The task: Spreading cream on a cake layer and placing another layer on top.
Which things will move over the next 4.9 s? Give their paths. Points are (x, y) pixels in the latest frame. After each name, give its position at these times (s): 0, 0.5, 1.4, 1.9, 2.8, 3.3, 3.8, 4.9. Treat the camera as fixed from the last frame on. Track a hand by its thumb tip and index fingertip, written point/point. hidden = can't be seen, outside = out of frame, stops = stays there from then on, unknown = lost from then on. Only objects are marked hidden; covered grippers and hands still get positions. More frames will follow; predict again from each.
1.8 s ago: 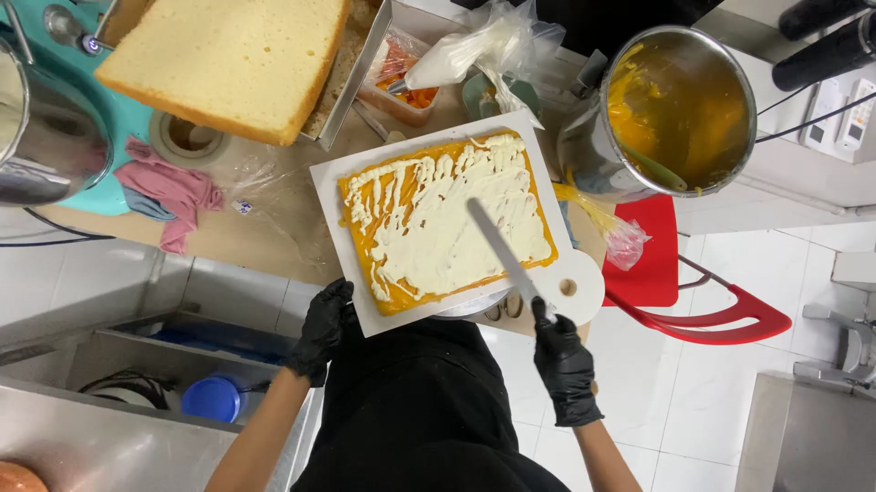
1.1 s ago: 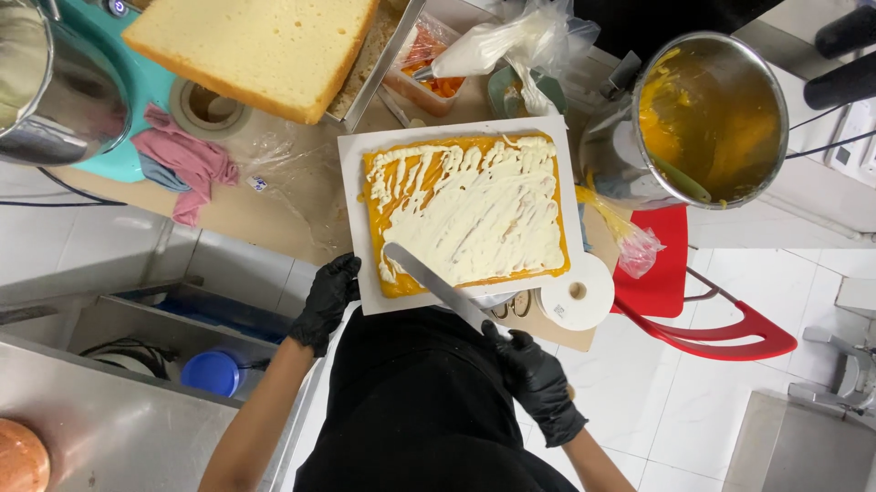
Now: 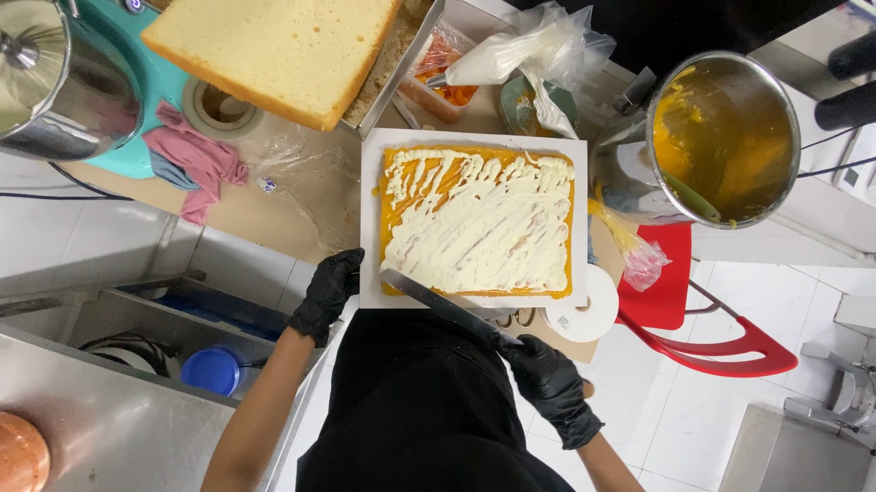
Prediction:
long metal icing spatula with wooden handle: (472, 324) (471, 281) (562, 255) (567, 283) (555, 306) (543, 328) (526, 377) (476, 376)
cream-covered cake layer on white board: (475, 221) (473, 222) (468, 220) (471, 217) (479, 218) (484, 231) (484, 238) (488, 231)
left hand: (356, 254)/(369, 254) (358, 268)/(370, 270) (360, 279)/(371, 276) (346, 246)/(358, 246) (354, 230)/(391, 234) (384, 267)/(400, 284) (386, 260)/(407, 268) (386, 329)/(409, 311)
right hand: (520, 368)/(504, 342) (501, 332)/(487, 303) (566, 305)/(567, 278) (575, 336)/(576, 313) (574, 354)/(575, 327) (547, 381)/(557, 355) (529, 431)/(534, 423) (471, 427)/(475, 416)

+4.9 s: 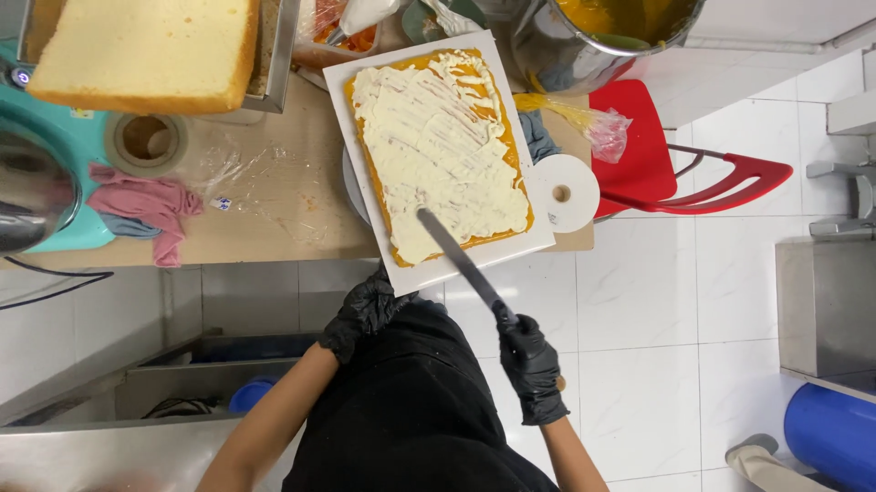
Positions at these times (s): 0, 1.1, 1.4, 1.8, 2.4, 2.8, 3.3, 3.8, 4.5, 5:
long metal icing spatula with wooden handle: (486, 291) (478, 296) (520, 247) (455, 291) (465, 284) (551, 247) (514, 279) (493, 285) (458, 303) (473, 295)
cream-covered cake layer on white board: (441, 157) (439, 167) (433, 170) (437, 169) (436, 169) (426, 170) (428, 167) (423, 166) stops
left hand: (387, 286)/(403, 264) (341, 267)/(351, 243) (387, 294)/(393, 283) (369, 292)/(383, 268) (359, 287)/(369, 264) (346, 282)/(356, 258) (275, 235)/(316, 219) (379, 278)/(394, 269) (362, 265)/(369, 266) (357, 264)/(367, 261)
right hand: (501, 338)/(500, 325) (502, 337)/(503, 327) (525, 295)/(524, 282) (478, 332)/(477, 318) (475, 331)/(475, 317) (556, 294)/(555, 278) (525, 327)/(526, 307) (509, 337)/(507, 323) (479, 347)/(477, 326) (496, 343)/(499, 327)

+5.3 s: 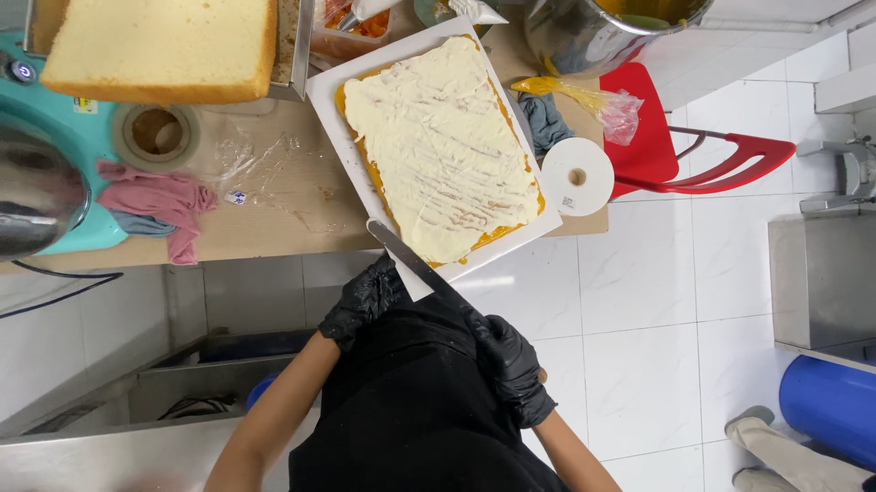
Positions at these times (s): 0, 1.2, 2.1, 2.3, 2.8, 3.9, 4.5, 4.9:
long metal icing spatula with wooden handle: (445, 292) (496, 272) (564, 239) (504, 291) (479, 294) (515, 262) (478, 314) (500, 311)
left hand: (386, 260)/(399, 256) (402, 270)/(407, 247) (397, 267)/(402, 245) (391, 265)/(404, 250) (363, 251)/(377, 242) (382, 262)/(398, 254) (416, 274)/(427, 268) (407, 269)/(420, 254)
right hand: (484, 343)/(473, 318) (518, 324)/(515, 308) (566, 293)/(573, 285) (530, 327)/(535, 318) (518, 321)/(500, 304) (519, 317)/(524, 295) (499, 357)/(500, 336) (529, 354)/(524, 334)

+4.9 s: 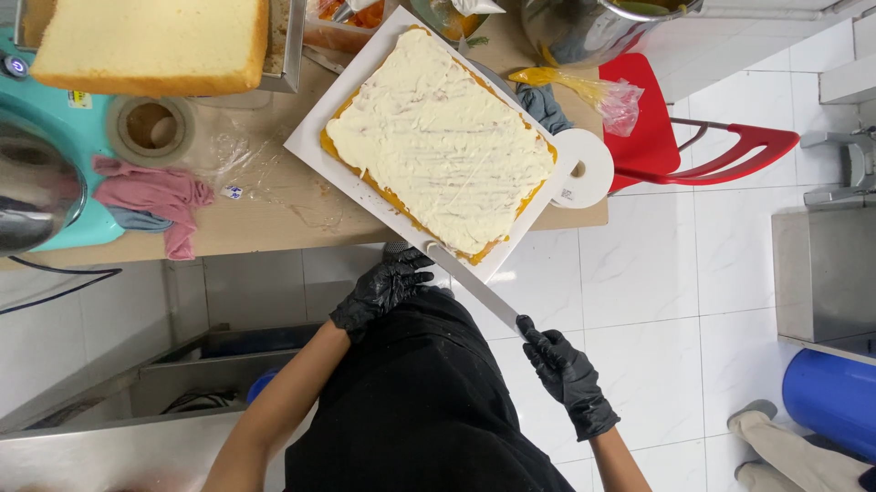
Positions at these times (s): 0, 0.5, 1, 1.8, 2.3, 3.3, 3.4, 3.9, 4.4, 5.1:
long metal icing spatula with wooden handle: (502, 310) (506, 301) (484, 250) (434, 265) (522, 257) (459, 257) (467, 248) (441, 260) (452, 270) (480, 242)
cream-covered cake layer on white board: (438, 144) (443, 146) (440, 147) (460, 155) (453, 150) (463, 154) (468, 149) (476, 143) (472, 150) (460, 146)
left hand: (410, 267)/(423, 251) (403, 265)/(416, 249) (410, 269)/(422, 252) (374, 247)/(391, 245) (379, 253)/(397, 250) (398, 267)/(411, 259) (406, 270)/(419, 261) (444, 285)/(460, 272) (444, 292)/(454, 279) (393, 271)/(406, 263)
right hand: (531, 353)/(526, 333) (539, 346)/(526, 324) (494, 307)/(496, 296) (464, 315)/(453, 287) (525, 321)/(530, 300) (477, 315)/(476, 281) (477, 312)/(480, 277) (484, 315)/(465, 284) (491, 318)/(475, 292) (491, 297)/(491, 276)

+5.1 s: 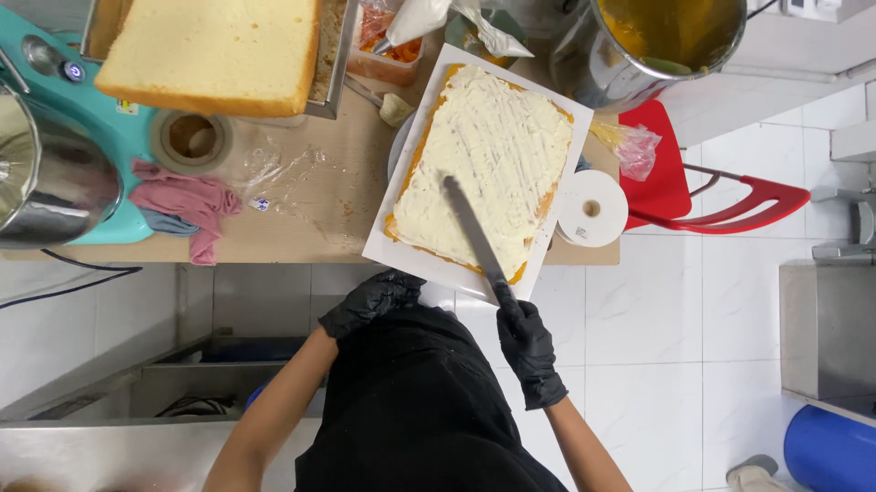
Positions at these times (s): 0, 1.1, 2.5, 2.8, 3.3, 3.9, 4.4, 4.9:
long metal icing spatula with wooden handle: (490, 265) (313, 167) (392, 119) (336, 108) (431, 150) (251, 65) (263, 49) (263, 49)
cream-covered cake layer on white board: (480, 172) (452, 198) stops
plain rectangular sponge cake layer: hidden (222, 15) (206, 20) (194, 29) (184, 24) outside outside (258, 25)
left hand: (401, 286)/(414, 279) (225, 122)/(234, 115) (209, 82)/(210, 70) (187, 81)/(186, 65) (188, 80)/(175, 65) outside outside (134, 136)/(146, 117)
right hand: (497, 321)/(499, 300) (380, 218)/(353, 178) (436, 117)/(407, 113) (379, 98)/(364, 110) (473, 153)/(448, 148) (288, 68)/(273, 76) outside/(270, 4) (495, 12)/outside

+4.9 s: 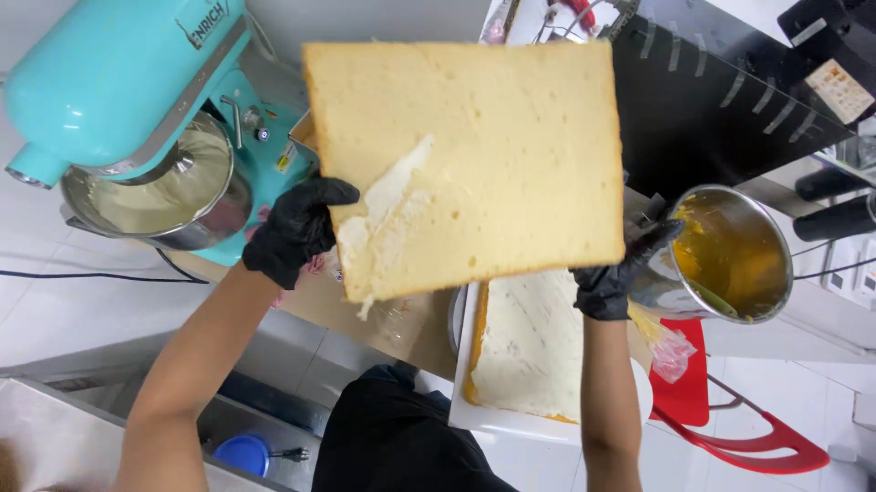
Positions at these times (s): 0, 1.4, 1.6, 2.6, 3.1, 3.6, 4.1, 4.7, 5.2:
plain rectangular sponge cake layer: (468, 164) (651, 332) (581, 337) (546, 323) (536, 320) (530, 316) (541, 317) stops
left hand: (343, 197)/(353, 186) (576, 264)/(613, 255) (490, 309)/(513, 301) (456, 339)/(482, 337) (445, 342)/(477, 338) (451, 344)/(480, 339) (536, 338)/(546, 294) (539, 336)/(532, 280) (535, 343)/(528, 283)
right hand: (642, 222)/(601, 189) (742, 445)/(746, 410) (678, 389)/(667, 358) (638, 312)/(631, 285) (626, 317)/(619, 293) (623, 309)/(611, 285) (586, 299)/(603, 269) (539, 296)/(566, 265) (527, 287)/(554, 255)

